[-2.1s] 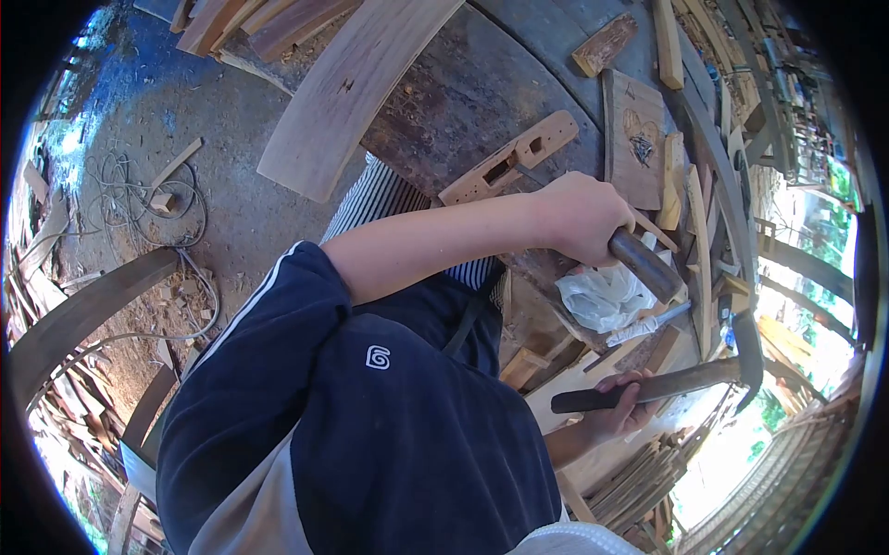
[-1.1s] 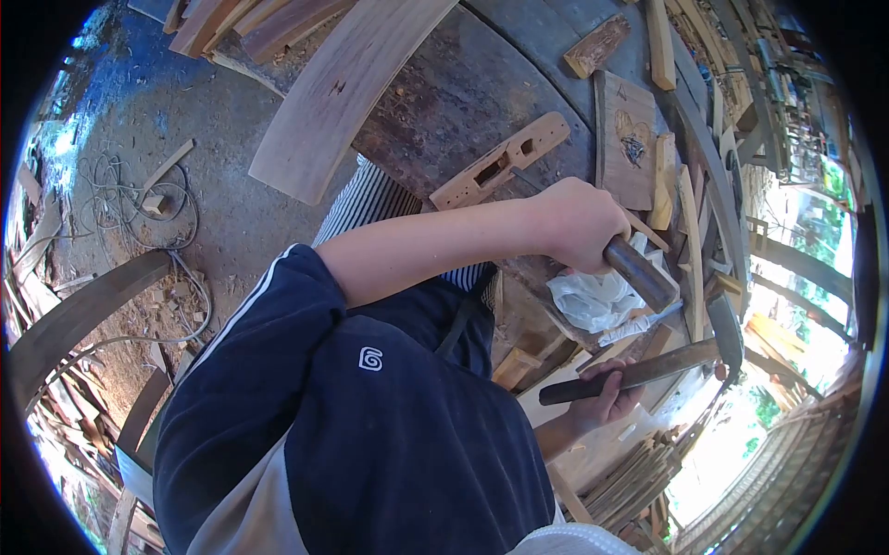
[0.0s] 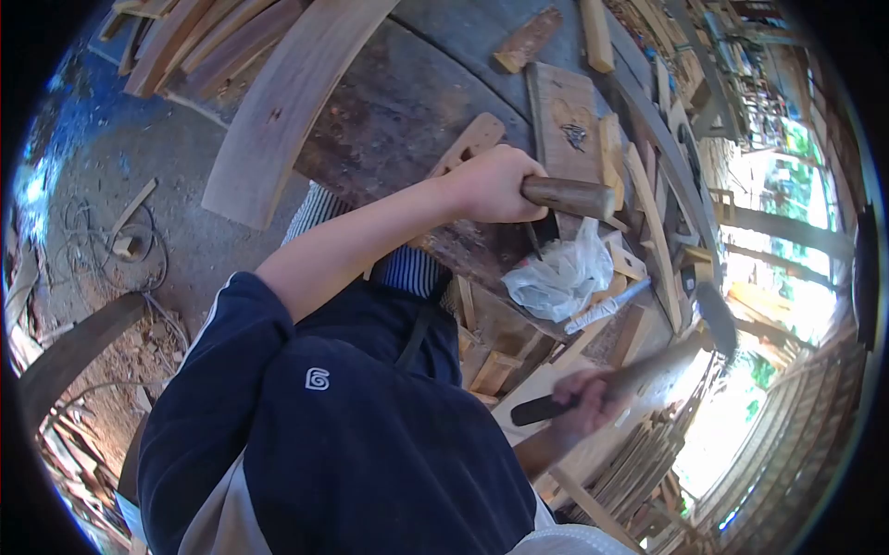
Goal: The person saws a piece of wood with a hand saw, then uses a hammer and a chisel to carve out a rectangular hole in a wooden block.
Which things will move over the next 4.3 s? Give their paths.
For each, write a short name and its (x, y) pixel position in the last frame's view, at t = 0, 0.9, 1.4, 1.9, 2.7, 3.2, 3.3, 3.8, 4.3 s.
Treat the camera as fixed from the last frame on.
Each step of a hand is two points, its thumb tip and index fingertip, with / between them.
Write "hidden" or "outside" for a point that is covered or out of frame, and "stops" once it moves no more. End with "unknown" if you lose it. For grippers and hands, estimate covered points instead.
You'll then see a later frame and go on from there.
wooden-handled chisel: (542, 191) (577, 238) (577, 238) (576, 235) (577, 242) (582, 234) stops
claw hammer: (643, 370) (631, 360) (637, 360) (643, 370) (667, 377) (660, 363) (657, 364) (652, 360) (678, 396)
left hand: (537, 214)/(537, 195) (559, 250)/(554, 235) (561, 248)/(553, 234) (559, 248)/(556, 233) (561, 250)/(555, 235) (570, 244)/(562, 228) stops
right hand: (600, 380)/(621, 357) (631, 372)/(615, 349) (636, 371)/(622, 349) (647, 383)/(631, 357) (683, 387)/(662, 356) (662, 370)/(645, 351) (662, 373)/(643, 352) (661, 368)/(638, 351) (691, 414)/(677, 371)

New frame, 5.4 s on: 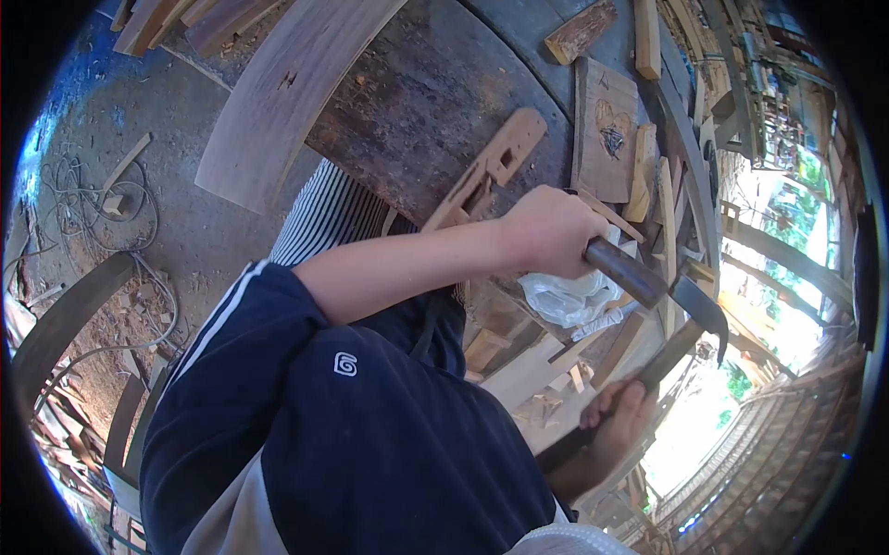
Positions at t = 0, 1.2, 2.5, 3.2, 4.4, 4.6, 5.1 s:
wooden-handled chisel: (603, 255) (497, 165) (482, 208) (483, 202) (594, 194) (583, 194) (582, 207)
claw hammer: (647, 377) (597, 420) (559, 413) (558, 396) stops
wooden block with mortise holes: (486, 169) (461, 243) (505, 177) (501, 171) (444, 223) stops
left hand: (584, 258)/(582, 243) (535, 193)/(531, 181) (483, 228)/(502, 194) (484, 219)/(490, 195) (616, 228)/(590, 230) (606, 226)/(582, 229) (603, 239)/(583, 235)
right hand: (644, 383)/(631, 373) (607, 418)/(594, 412) (572, 406)/(563, 403) (566, 388)/(556, 389) (568, 384)/(558, 384) stops

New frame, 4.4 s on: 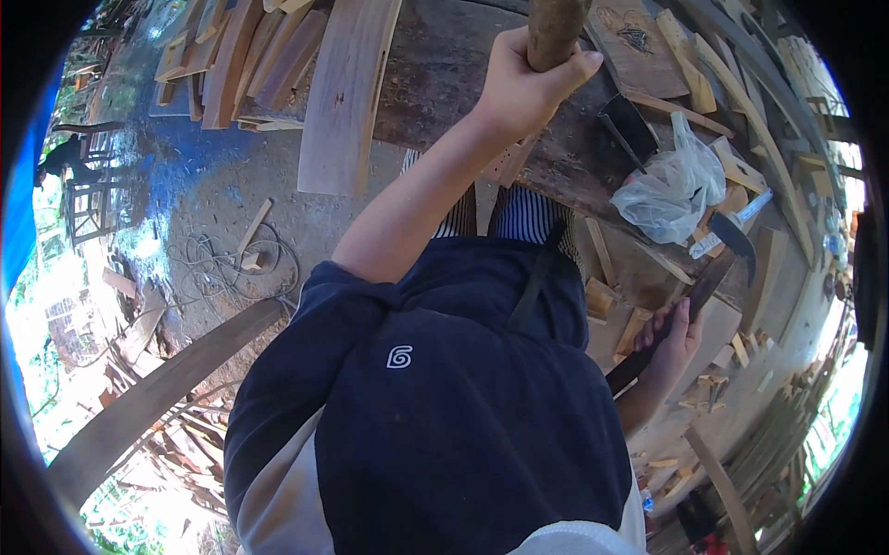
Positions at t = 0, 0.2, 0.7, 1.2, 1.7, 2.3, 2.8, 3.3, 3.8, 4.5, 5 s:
wooden-handled chisel: (549, 44) (544, 52) (557, 64) (600, 81) (599, 76) (598, 72) (605, 84) (653, 135) (626, 131) (653, 189) (649, 181)
claw hammer: (681, 311) (680, 308) (678, 310) (804, 330) (843, 289) (789, 213) (796, 218) (784, 328) (788, 313) (757, 302) (746, 305)
left hand: (594, 61)/(576, 78) (588, 67)/(572, 82) (599, 82)/(582, 90) (629, 102)/(616, 98) (625, 96)/(614, 93) (621, 95)/(610, 93) (619, 110)/(612, 100) (642, 152)/(643, 139) (607, 144)/(607, 135) (642, 202)/(640, 172) (635, 193)/(627, 167)
right hand: (687, 300)/(678, 303) (683, 298)/(675, 300) (681, 297)/(673, 299) (835, 335)/(816, 292) (859, 267)/(833, 223) (788, 188)/(768, 210) (792, 221)/(777, 213) (791, 326)/(764, 318) (804, 318)/(768, 300) (770, 301)/(746, 295) (755, 303)/(733, 292)

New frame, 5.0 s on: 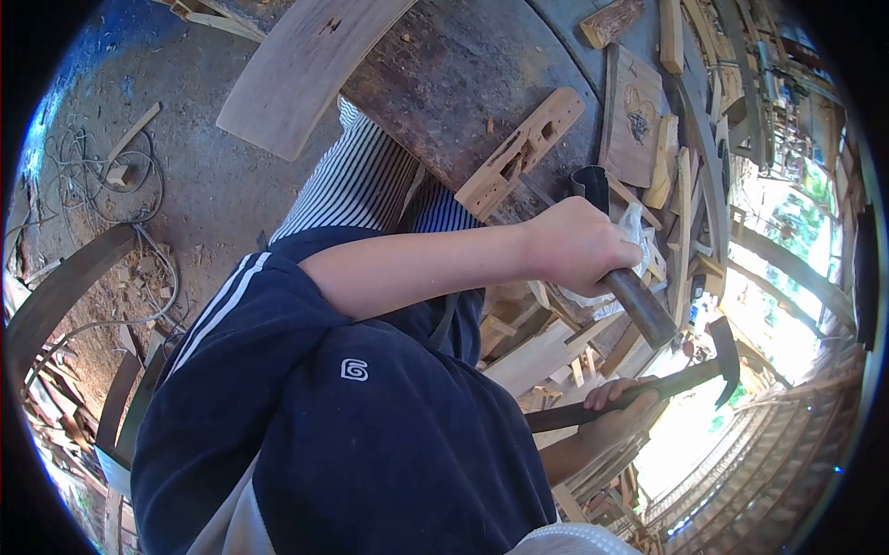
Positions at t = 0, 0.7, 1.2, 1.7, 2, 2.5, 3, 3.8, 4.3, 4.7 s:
wooden-handled chisel: (624, 284) (629, 280) (633, 273) (643, 261) (646, 253) (627, 246) (637, 260) (638, 260) (644, 247) (634, 251)
claw hammer: (651, 390) (646, 382) (645, 376) (652, 379) (678, 452) (696, 448) (684, 433) (669, 418) (652, 403) (666, 436)
left hand: (605, 286)/(612, 265) (613, 280)/(617, 260) (615, 275)/(618, 254) (621, 266)/(621, 248) (629, 256)/(628, 242) (610, 245)/(613, 231) (626, 262)/(624, 249) (619, 264)/(623, 246) (629, 254)/(633, 238) (617, 254)/(619, 239)
right hand: (660, 392)/(643, 377) (654, 385)/(636, 372) (650, 380)/(631, 370) (655, 382)/(637, 372) (701, 477)/(701, 440) (709, 461)/(704, 422) (698, 442)/(692, 411) (683, 424)/(672, 400) (652, 397)/(647, 379) (679, 446)/(666, 417)

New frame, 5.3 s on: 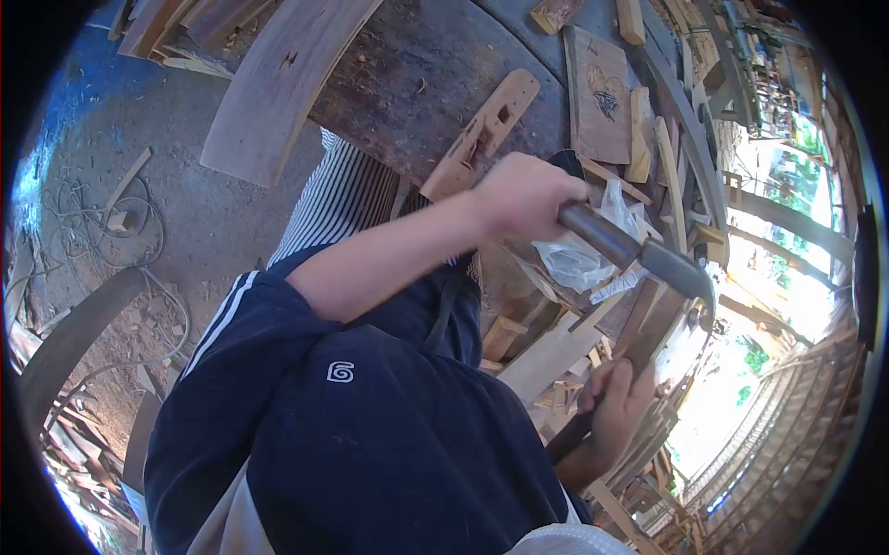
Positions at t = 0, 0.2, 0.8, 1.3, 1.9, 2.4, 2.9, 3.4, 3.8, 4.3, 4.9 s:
wooden-handled chisel: (579, 219) (581, 224) (491, 164) (500, 174) (499, 179) (500, 182) (485, 174) (480, 181) (485, 170) stops
claw hammer: (632, 359) (657, 380) (593, 346) (549, 318) (521, 300) (520, 292) (519, 291) (510, 274) (505, 267) stops
left hand: (565, 224)/(563, 207) (567, 229)/(569, 212) (491, 186)/(484, 162) (478, 182)/(488, 169) (478, 189)/(488, 171) (480, 192)/(493, 173) (493, 191)/(491, 167) (483, 195)/(492, 172) (491, 192)/(486, 170) (487, 188)/(488, 158) (485, 188)/(488, 158)
right hand: (653, 370)/(640, 357) (661, 377)/(655, 364) (599, 345)/(586, 348) (546, 321)/(537, 332) (514, 309)/(508, 318) (513, 303)/(505, 310) (511, 303)/(505, 310) (508, 281)/(493, 294) (512, 270)/(492, 280) (509, 270)/(487, 277) (508, 267)/(487, 273)

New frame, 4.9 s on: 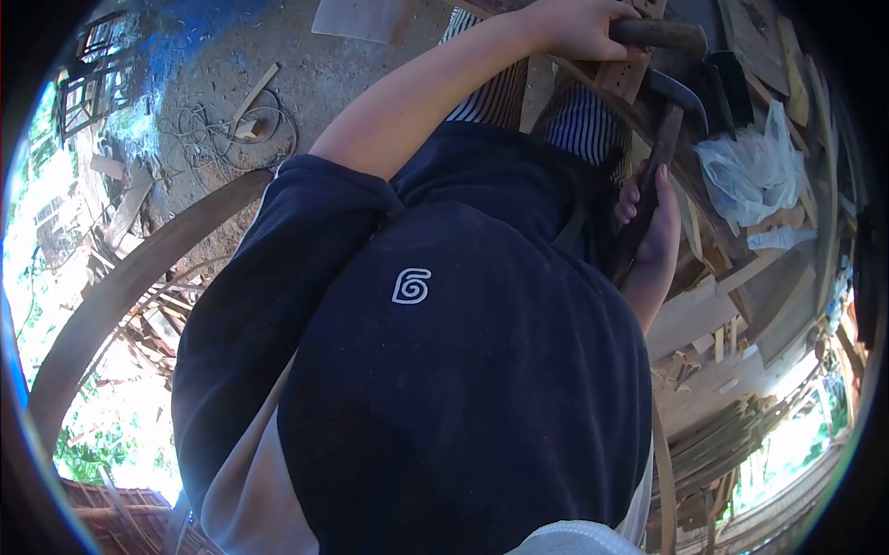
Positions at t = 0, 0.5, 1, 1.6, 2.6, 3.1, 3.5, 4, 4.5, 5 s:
wooden-handled chisel: (629, 32) (622, 16) hidden hidden hidden hidden (769, 29) (769, 121) hidden outside
claw hammer: (656, 166) (674, 145) (671, 143) (675, 140) hidden hidden hidden hidden (784, 346) (775, 340)
right hand: (665, 167)/(640, 169) (686, 128)/(669, 120) stops

